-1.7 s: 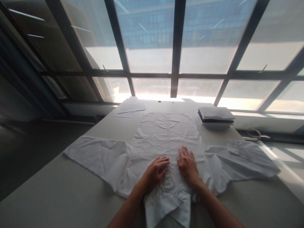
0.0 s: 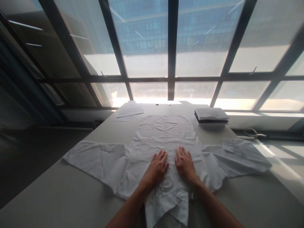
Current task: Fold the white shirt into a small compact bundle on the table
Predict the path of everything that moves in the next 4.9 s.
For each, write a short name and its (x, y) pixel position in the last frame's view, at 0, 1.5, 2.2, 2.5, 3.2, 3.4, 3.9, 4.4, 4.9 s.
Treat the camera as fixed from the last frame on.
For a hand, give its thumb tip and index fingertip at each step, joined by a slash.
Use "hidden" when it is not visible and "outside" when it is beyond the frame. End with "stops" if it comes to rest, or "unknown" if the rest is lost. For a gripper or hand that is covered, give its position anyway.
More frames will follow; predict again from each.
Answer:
left hand: (167, 164)/(168, 154) (167, 164)/(168, 154) (167, 164)/(168, 154) (167, 164)/(168, 154) (167, 164)/(168, 154) (167, 164)/(168, 154) (167, 164)/(169, 155) (159, 165)/(160, 154) (145, 161)/(144, 153)
right hand: (176, 158)/(176, 149) (189, 155)/(191, 147) (173, 163)/(173, 153) (180, 162)/(180, 152) (185, 162)/(185, 153) (175, 170)/(173, 158) (189, 158)/(189, 150) stops

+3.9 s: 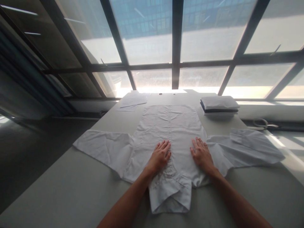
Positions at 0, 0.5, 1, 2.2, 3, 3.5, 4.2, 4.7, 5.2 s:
white long-sleeved shirt: (169, 148) (170, 147) (169, 146) (170, 149) (169, 155) stops
left hand: (170, 152)/(172, 144) (162, 153)/(163, 143) (149, 149)/(147, 141) (149, 145)/(147, 138) (172, 141)/(172, 133) (160, 136)/(158, 129) (152, 132)/(149, 126) (170, 139)/(170, 132) (170, 139)/(170, 131)
right hand: (192, 147)/(193, 139) (192, 148)/(193, 140) (192, 148)/(193, 140) (194, 148)/(193, 139) (173, 141)/(172, 133) (184, 136)/(185, 129) (188, 133)/(189, 127) (172, 139)/(172, 131) (190, 130)/(191, 124)

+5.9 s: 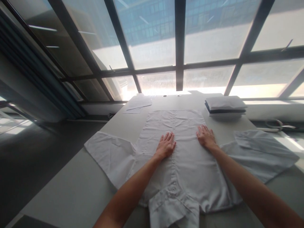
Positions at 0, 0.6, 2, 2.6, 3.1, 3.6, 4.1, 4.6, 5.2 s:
right hand: (198, 132)/(199, 127) (177, 133)/(177, 126) (176, 134)/(174, 127) (176, 134)/(174, 127) (176, 134)/(174, 127) (175, 133)/(174, 126) (179, 118)/(179, 113) (188, 112)/(190, 108) (182, 111)/(185, 108)

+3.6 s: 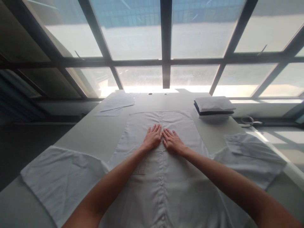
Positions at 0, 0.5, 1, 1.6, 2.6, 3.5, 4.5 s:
left hand: (161, 133)/(162, 126) (161, 133)/(161, 126) (161, 134)/(161, 126) (162, 134)/(162, 126) (148, 116)/(149, 113) (159, 129)/(158, 122) (133, 149)/(132, 140)
right hand: (163, 140)/(161, 131) (167, 120)/(166, 115) (176, 114)/(179, 109) (170, 112)/(173, 108) (164, 125)/(163, 119) (185, 120)/(186, 115) (191, 143)/(190, 134)

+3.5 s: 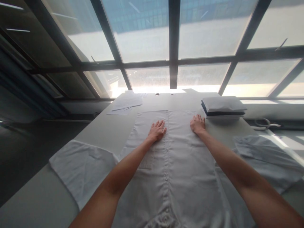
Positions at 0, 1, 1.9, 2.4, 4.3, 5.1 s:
white long-sleeved shirt: (167, 163) (166, 166) (165, 166) (166, 167) (166, 174) (166, 170)
left hand: (165, 128)/(165, 121) (141, 145)/(140, 138) (164, 159)/(166, 149) (164, 160)/(166, 149) (142, 131)/(141, 133) unknown
right hand: (191, 120)/(193, 115) (197, 143)/(196, 134) (255, 154)/(254, 156) (253, 154)/(252, 154) (228, 164)/(220, 156) (209, 151)/(206, 146)

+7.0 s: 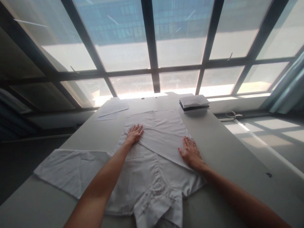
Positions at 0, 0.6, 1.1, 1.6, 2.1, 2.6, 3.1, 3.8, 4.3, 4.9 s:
left hand: (143, 131)/(142, 126) (142, 130)/(142, 125) (142, 130)/(142, 125) (142, 130)/(142, 125) (142, 131)/(141, 125) (138, 127)/(134, 124) (156, 137)/(154, 130) (128, 141)/(128, 136) (56, 177)/(53, 174) (69, 154)/(70, 146)
right hand: (180, 148)/(183, 138) (192, 155)/(189, 144) (190, 176)/(186, 160) (186, 137)/(187, 131) (171, 142)/(172, 135) (172, 144)/(172, 135) (171, 144)/(172, 135) (173, 144)/(172, 137) stops

